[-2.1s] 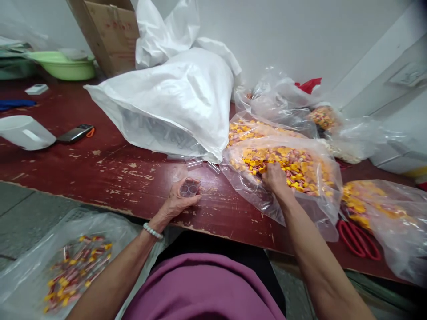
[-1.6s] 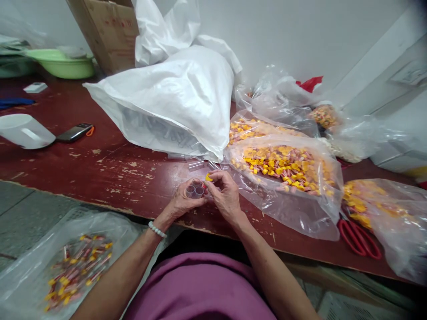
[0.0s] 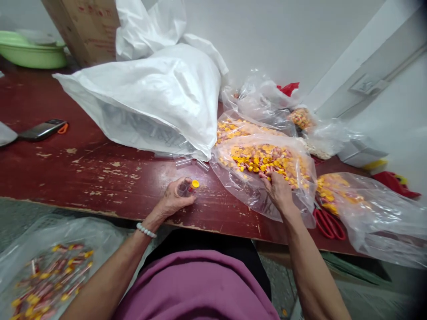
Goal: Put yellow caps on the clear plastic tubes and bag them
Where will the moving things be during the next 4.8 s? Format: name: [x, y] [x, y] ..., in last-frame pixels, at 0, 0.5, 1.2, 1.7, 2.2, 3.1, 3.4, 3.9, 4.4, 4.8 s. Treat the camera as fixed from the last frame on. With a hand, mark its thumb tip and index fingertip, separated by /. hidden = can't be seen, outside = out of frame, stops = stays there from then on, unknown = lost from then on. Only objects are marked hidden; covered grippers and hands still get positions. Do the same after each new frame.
bunch of clear plastic tubes: [186, 188] [186, 188] [186, 188] [187, 188] [186, 187] [189, 188] [187, 186] [184, 187] [181, 196] [152, 221]
yellow cap with pink stem: hidden hidden hidden [220, 165] [187, 180] [190, 181] hidden hidden hidden hidden
yellow cap with pink stem: hidden hidden hidden hidden hidden [237, 168] [188, 182] hidden hidden hidden
left hand: [197, 197]/[192, 187] [194, 196]/[194, 187] [197, 196]/[192, 184] [196, 196]/[192, 184] [196, 196]/[194, 185] [197, 197]/[194, 188] [195, 196]/[193, 191] [195, 196]/[194, 185] [197, 207]/[196, 199] [163, 230]/[162, 222]
right hand: [260, 176]/[262, 175] [198, 188]/[187, 177] [246, 174]/[243, 174] [217, 167]/[218, 161] [189, 189]/[187, 182] [229, 167]/[229, 165] [181, 189]/[176, 180] [179, 207]/[179, 191] [185, 213]/[177, 189] [160, 242]/[151, 205]

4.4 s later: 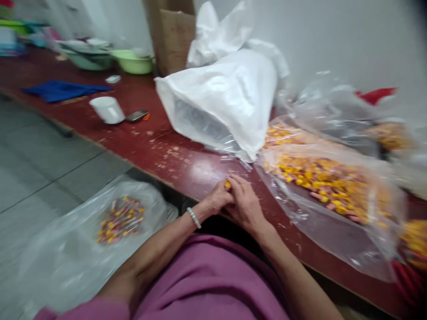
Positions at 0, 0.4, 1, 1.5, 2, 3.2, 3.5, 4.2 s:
bunch of clear plastic tubes: [228, 186] [200, 199] hidden hidden hidden hidden hidden hidden
bunch of clear plastic tubes: hidden hidden hidden [230, 157] [233, 160] [221, 153] [221, 156] [221, 167]
left hand: [240, 200]/[239, 192] [208, 209]/[207, 202] unknown
right hand: [228, 202]/[227, 178] [205, 217]/[206, 184] [230, 194]/[227, 184] [248, 169]/[245, 160] [251, 175]/[247, 165] [230, 150]/[226, 151] [226, 159]/[225, 156] [225, 170]/[222, 163]

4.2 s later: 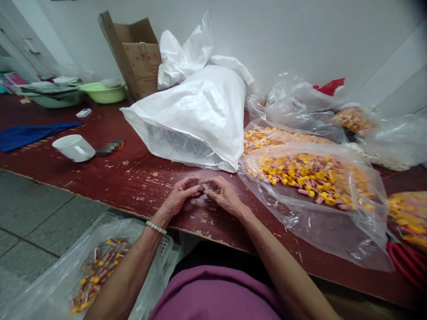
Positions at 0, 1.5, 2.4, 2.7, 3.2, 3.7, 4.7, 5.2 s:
bunch of clear plastic tubes: [202, 188] [224, 196] [223, 195] [224, 195] [221, 193] [226, 195] stops
yellow cap with pink stem: hidden hidden [273, 179] [237, 190] [227, 189] [233, 191] stops
left hand: [200, 187]/[200, 180] [232, 203]/[233, 188] [226, 203]/[232, 192] stops
right hand: [207, 191]/[202, 183] [211, 210]/[230, 177] [269, 179]/[266, 176] [238, 192]/[231, 183] [239, 200]/[225, 192] [282, 178]/[280, 177] [257, 182]/[248, 178] [266, 175]/[264, 171]

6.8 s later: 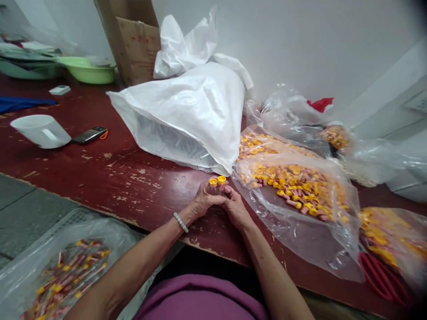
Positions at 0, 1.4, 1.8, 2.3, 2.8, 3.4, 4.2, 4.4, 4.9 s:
bunch of clear plastic tubes: [216, 187] [222, 192] [222, 191] [226, 197] [226, 197] [221, 194] [214, 207] [202, 218] hidden
yellow cap with pink stem: [222, 179] [229, 185] [228, 184] [233, 191] [232, 190] [230, 188] hidden hidden hidden
yellow cap with pink stem: [213, 181] [222, 185] [220, 185] [226, 191] hidden hidden hidden hidden hidden
yellow cap with pink stem: hidden hidden hidden [249, 192] [227, 194] [218, 192] hidden hidden hidden
left hand: [227, 200]/[226, 186] [226, 202]/[226, 191] [230, 203]/[228, 193] [228, 206]/[231, 197] [228, 206]/[231, 195] [227, 204]/[230, 192] [224, 222]/[222, 213] [213, 233]/[212, 224] unknown
right hand: [217, 193]/[214, 187] [271, 193]/[266, 188] [287, 204]/[284, 200] [257, 195]/[251, 190] [236, 196]/[229, 189] [274, 196]/[271, 186] [209, 221]/[210, 198] [195, 235]/[193, 213] [202, 213]/[202, 200]

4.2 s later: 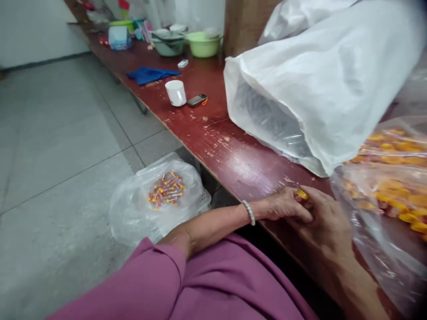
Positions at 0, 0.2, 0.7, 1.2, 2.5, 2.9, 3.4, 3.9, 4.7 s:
bunch of clear plastic tubes: [302, 198] [285, 201] hidden hidden hidden hidden hidden hidden hidden
bunch of clear plastic tubes: hidden hidden hidden hidden hidden hidden [279, 157] [272, 164] [277, 168]
left hand: [310, 220]/[310, 209] [295, 221]/[294, 213] unknown
right hand: [288, 208]/[302, 186] [270, 211]/[275, 191] [278, 197]/[282, 185] [277, 196]/[275, 189] [289, 195]/[284, 188] [290, 195]/[284, 189] [297, 196]/[298, 182] [288, 180]/[280, 163] [279, 180]/[277, 176]

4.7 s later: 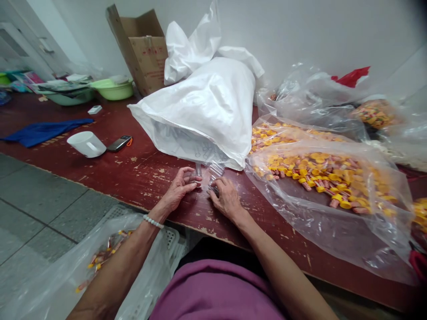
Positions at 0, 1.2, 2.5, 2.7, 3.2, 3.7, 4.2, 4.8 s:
bunch of clear plastic tubes: [206, 182] [208, 200] [196, 185] [198, 185] [201, 185] [203, 186] [201, 184] [210, 195]
left hand: [197, 184]/[194, 172] [211, 196]/[213, 193] [209, 191]/[201, 185] [211, 190]/[204, 181] [212, 190]/[205, 181] [214, 193]/[210, 177] [212, 191]/[206, 178] [219, 204]/[221, 188]
right hand: [212, 190]/[210, 188] [217, 203]/[208, 188] [219, 175]/[219, 165] [214, 174]/[217, 169] [213, 187]/[209, 182] [212, 187]/[205, 182] [218, 171]/[216, 167] [217, 188]/[214, 186]

